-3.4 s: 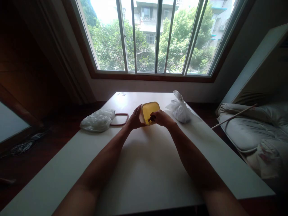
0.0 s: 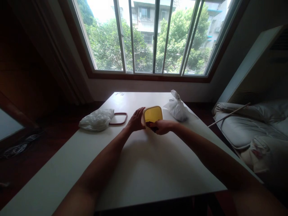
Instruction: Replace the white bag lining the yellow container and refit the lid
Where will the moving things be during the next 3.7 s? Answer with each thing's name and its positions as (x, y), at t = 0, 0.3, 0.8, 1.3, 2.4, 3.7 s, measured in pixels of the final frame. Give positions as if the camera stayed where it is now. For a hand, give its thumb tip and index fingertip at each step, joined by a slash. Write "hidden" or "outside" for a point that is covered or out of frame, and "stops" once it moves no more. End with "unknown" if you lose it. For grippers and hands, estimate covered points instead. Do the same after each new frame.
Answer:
purple cloth: (151, 125) (154, 123) (150, 123) (149, 125) (144, 116) (146, 122)
right hand: (157, 133)/(150, 129) (161, 133)/(153, 126) (158, 134)/(150, 126) (150, 127)/(148, 129) (142, 115)/(141, 115) (148, 125)/(145, 128)

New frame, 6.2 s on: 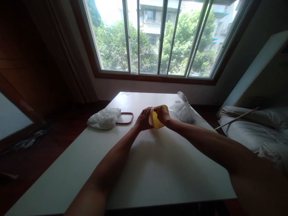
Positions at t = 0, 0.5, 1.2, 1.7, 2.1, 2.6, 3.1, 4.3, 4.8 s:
purple cloth: (157, 111) (157, 116) (157, 123) (155, 120) (154, 111) (154, 110) (154, 111) (154, 114) (155, 118)

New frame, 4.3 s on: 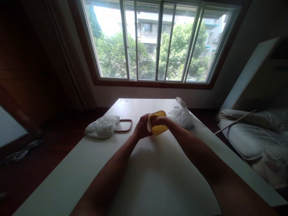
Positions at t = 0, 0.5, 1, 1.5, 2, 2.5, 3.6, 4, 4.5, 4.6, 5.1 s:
purple cloth: (153, 121) (154, 125) (156, 129) (154, 129) (153, 122) (154, 128) (158, 117) (161, 120) (165, 123) (167, 122) (174, 120)
yellow container: (158, 122) (158, 121) (160, 123) (161, 122) (160, 121) (159, 121) (159, 122) (158, 121) (161, 119) (161, 118) (162, 115)
left hand: (153, 131)/(150, 114) (153, 131)/(150, 114) (155, 132)/(151, 114) (155, 132)/(150, 114) (154, 131)/(149, 113) (153, 131)/(149, 113) (154, 131)/(149, 112) (154, 131)/(149, 112) (154, 130)/(148, 111) (154, 129)/(148, 111) (155, 125)/(147, 108)

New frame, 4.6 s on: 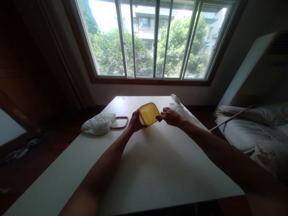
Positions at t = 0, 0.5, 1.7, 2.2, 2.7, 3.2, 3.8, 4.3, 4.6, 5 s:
purple cloth: (159, 118) (166, 117) (171, 124) (172, 127) stops
empty white plastic bag: (98, 124) (98, 124) (98, 124) (98, 124) (98, 123) (107, 126) (132, 139) (148, 136) (144, 132) (144, 129)
left hand: (148, 126)/(141, 108) (148, 122)/(140, 105) (146, 120)/(144, 105) (134, 119)/(132, 112) (110, 127)/(108, 126) (116, 116)/(116, 116) (124, 120)/(129, 121) (145, 146)/(144, 129) (131, 130)/(131, 131) (123, 125)/(123, 126)
right hand: (163, 117)/(161, 119) (171, 115)/(168, 113) (172, 121)/(171, 118) (163, 115)/(161, 111) (160, 115)/(157, 112) (147, 126)/(143, 124) (146, 122)/(151, 125) (157, 113)/(159, 115) (160, 111)/(163, 113) (163, 109)/(165, 114)

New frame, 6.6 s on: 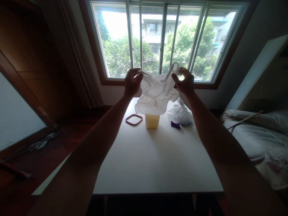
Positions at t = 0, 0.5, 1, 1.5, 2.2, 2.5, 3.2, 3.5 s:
empty white plastic bag: (156, 92) (157, 88) (155, 101) (154, 111) (155, 99) (152, 101) (155, 100) (155, 104)
left hand: (143, 75)/(141, 72) (146, 82)/(143, 76) (154, 104)/(152, 87) (151, 116)/(149, 109) (151, 92)/(151, 90) (148, 95)/(147, 94) (150, 106)/(148, 104) (145, 114)/(141, 113)
right hand: (172, 75)/(175, 68) (170, 82)/(181, 62) (162, 100)/(165, 83) (159, 114)/(159, 106) (161, 93)/(162, 92) (158, 99)/(158, 97) (157, 104)/(160, 92) (165, 107)/(166, 99)

